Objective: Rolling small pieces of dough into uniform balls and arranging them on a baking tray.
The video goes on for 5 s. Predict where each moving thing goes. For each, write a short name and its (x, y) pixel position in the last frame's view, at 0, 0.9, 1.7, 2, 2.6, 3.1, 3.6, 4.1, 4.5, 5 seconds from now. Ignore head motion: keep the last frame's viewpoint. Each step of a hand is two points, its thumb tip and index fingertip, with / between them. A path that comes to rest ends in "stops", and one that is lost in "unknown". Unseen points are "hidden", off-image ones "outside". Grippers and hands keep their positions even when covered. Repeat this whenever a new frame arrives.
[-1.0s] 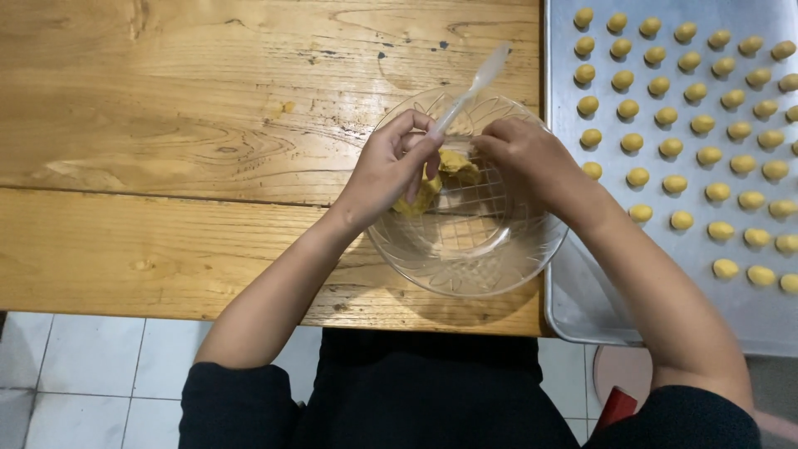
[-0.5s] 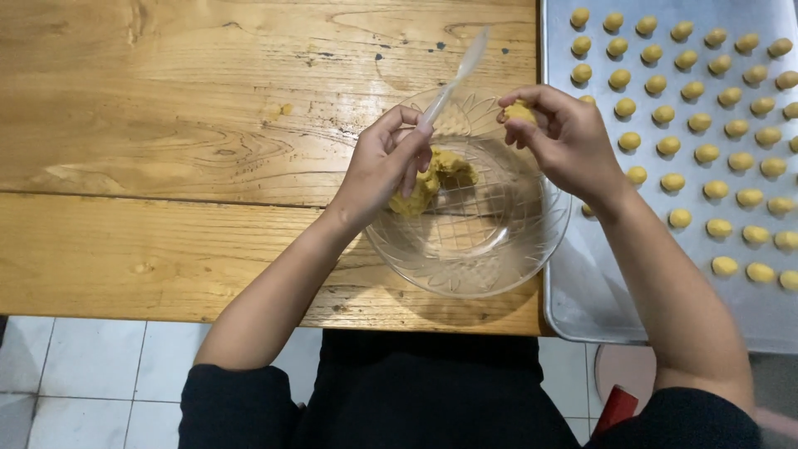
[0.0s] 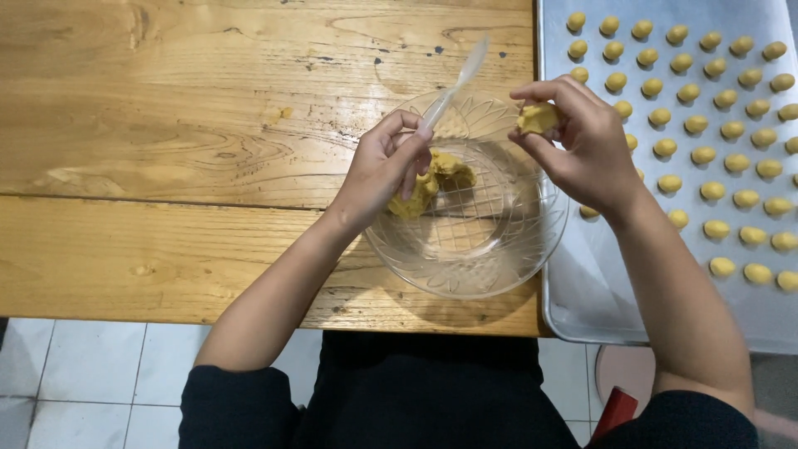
translucent plastic spoon: (451, 91) (456, 96) (459, 101) (462, 101) (463, 101) (465, 101) (453, 100) (460, 115) (463, 119) (468, 146)
small piece of yellow dough: (537, 118) (541, 114) (553, 109) (554, 104) (555, 110) (560, 96) (554, 106) (562, 111) (543, 108) (524, 127)
left hand: (429, 130)/(429, 143) (430, 134)/(435, 138) (436, 135)/(434, 145) (435, 135)/(434, 146) (436, 136)/(434, 147) (436, 138)/(436, 146) (441, 145)/(441, 148) (445, 155)/(443, 149) (445, 150)/(450, 152) (457, 170)/(461, 170)
right hand: (510, 134)/(513, 99) (524, 133)/(514, 115) (545, 117)/(525, 98) (549, 130)/(529, 90) (560, 128)/(528, 107) (565, 113)/(545, 72) (540, 126)/(532, 94) (540, 127)/(541, 103) (542, 117)/(529, 97) (520, 137)/(513, 111)

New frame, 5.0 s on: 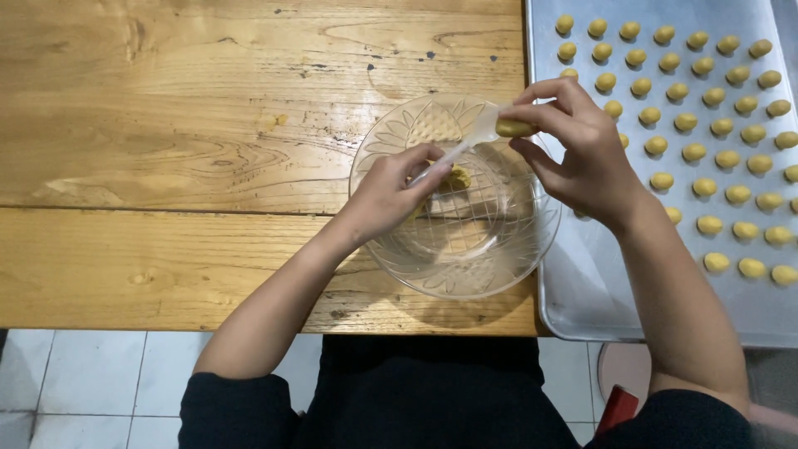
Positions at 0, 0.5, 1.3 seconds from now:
translucent plastic spoon: (460, 147) (462, 153) (471, 163)
small piece of yellow dough: (514, 127) (497, 129) (505, 140)
left hand: (450, 172)/(454, 171) (453, 176)/(457, 171) (455, 189)/(459, 173)
right hand: (511, 138)/(502, 112) (504, 134)/(498, 114) (495, 148)/(489, 131)

